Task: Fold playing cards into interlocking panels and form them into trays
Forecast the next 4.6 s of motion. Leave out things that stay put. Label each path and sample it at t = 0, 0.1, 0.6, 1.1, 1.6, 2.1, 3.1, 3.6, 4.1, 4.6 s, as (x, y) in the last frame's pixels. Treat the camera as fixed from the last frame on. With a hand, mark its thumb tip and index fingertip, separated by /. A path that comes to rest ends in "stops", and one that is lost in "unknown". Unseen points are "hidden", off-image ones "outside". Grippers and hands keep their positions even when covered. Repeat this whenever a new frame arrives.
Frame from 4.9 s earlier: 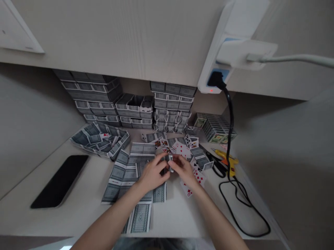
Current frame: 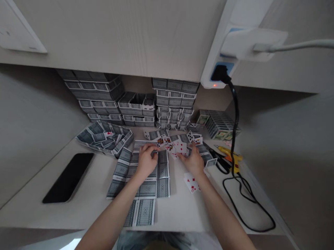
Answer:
three of diamonds card: (181, 148) (181, 148) (182, 148) (174, 153) (176, 152) (173, 155) (172, 158) (172, 159) (171, 158) (174, 156)
red-suit playing card: (162, 148) (163, 148) (165, 147) (167, 153) (167, 153) (168, 153) (170, 156) (170, 157) (171, 157) (173, 155)
left hand: (154, 155)/(160, 151) (155, 155)/(161, 152) (160, 153)/(163, 148) (166, 155)/(165, 153) (165, 153)/(162, 158) (166, 155)/(165, 159) (167, 155)/(163, 163) (166, 155)/(163, 163) stops
right hand: (180, 154)/(193, 142) (179, 154)/(192, 142) (183, 153)/(184, 150) (179, 155)/(177, 158) (181, 152)/(178, 151) (177, 156)/(178, 159) (176, 157)/(176, 159) (174, 159)/(174, 158) (174, 159)/(175, 160) (177, 156)/(176, 158)

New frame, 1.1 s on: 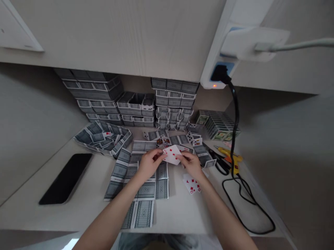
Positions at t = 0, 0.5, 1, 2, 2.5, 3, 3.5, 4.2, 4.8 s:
red-suit playing card: (166, 154) (166, 153) (167, 154) (169, 157) (169, 158) (170, 158) (172, 156) stops
left hand: (165, 156)/(164, 154) (164, 154)/(161, 159) (165, 156)/(164, 160) (166, 156)/(162, 164) (165, 155)/(162, 164) (165, 156)/(162, 163) (164, 153)/(159, 163) (166, 155)/(164, 164) (168, 156)/(165, 165)
right hand: (178, 156)/(176, 159) (180, 153)/(178, 152) (176, 157)/(177, 160) (175, 158)/(175, 159) (173, 160)/(173, 159) (173, 159)/(174, 161) (176, 157)/(176, 159) (177, 158)/(176, 160) (174, 161)/(178, 164)

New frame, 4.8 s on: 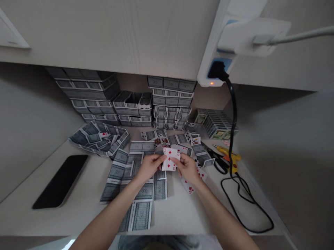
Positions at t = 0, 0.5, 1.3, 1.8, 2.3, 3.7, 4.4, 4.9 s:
right hand: (172, 161)/(176, 164) (172, 161)/(174, 165) (170, 163)/(170, 164) (174, 159)/(171, 160) (173, 158)/(172, 161) (172, 160)/(173, 163) (173, 161)/(173, 165) (177, 157)/(173, 156)

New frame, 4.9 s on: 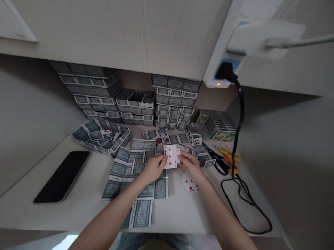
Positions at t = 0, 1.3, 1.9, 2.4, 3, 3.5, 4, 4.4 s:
left hand: (168, 158)/(164, 166) (172, 164)/(176, 160) (172, 167)/(176, 167) (166, 159)/(166, 165) (165, 158)/(163, 165) (170, 162)/(164, 170) (168, 160)/(167, 151) (163, 157)/(163, 153)
right hand: (178, 157)/(175, 155) (178, 157)/(177, 152) (180, 156)/(179, 158) (177, 157)/(175, 159) (172, 158)/(169, 160) (179, 155)/(170, 159) (178, 156)/(173, 159) (173, 157)/(169, 153)

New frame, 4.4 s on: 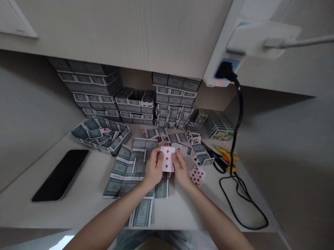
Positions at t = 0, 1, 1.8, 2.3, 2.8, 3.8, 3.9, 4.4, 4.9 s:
three of diamonds card: (168, 159) (169, 162) (168, 166) (167, 168) (167, 173) (167, 172) (166, 172) (168, 153) (168, 159)
left hand: (163, 155)/(163, 152) (165, 156)/(164, 157) (163, 156)/(165, 157) (162, 157)/(164, 159) (163, 162)/(166, 164) (169, 157)/(165, 165) (170, 156)/(164, 165) (166, 152)/(164, 155) (165, 152)/(164, 158)
right hand: (173, 156)/(169, 152) (175, 156)/(171, 156) (175, 159)/(173, 159) (175, 159)/(173, 157) (170, 160)/(168, 171) (171, 160)/(173, 169) (171, 160)/(173, 169) (174, 156)/(174, 148) (174, 156)/(173, 155)

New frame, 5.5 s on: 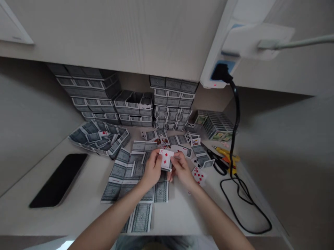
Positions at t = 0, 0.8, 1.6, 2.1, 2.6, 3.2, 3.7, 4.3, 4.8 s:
three of diamonds card: (166, 160) (165, 165) (166, 170) (165, 169) (166, 170) (166, 171) (167, 162) (169, 163) (169, 167)
left hand: (161, 156)/(163, 154) (161, 158)/(163, 158) (162, 161)/(165, 162) (164, 160)/(163, 159) (168, 160)/(165, 166) (169, 160)/(163, 168) (165, 157)/(162, 165) (165, 159)/(169, 156) (165, 161)/(170, 158)
right hand: (172, 159)/(172, 158) (171, 161)/(171, 161) (170, 160)/(162, 172) (170, 162)/(164, 169) (169, 163)/(166, 170) (169, 166)/(164, 170) (166, 164)/(166, 164) (174, 160)/(168, 161) (172, 162)/(167, 163)

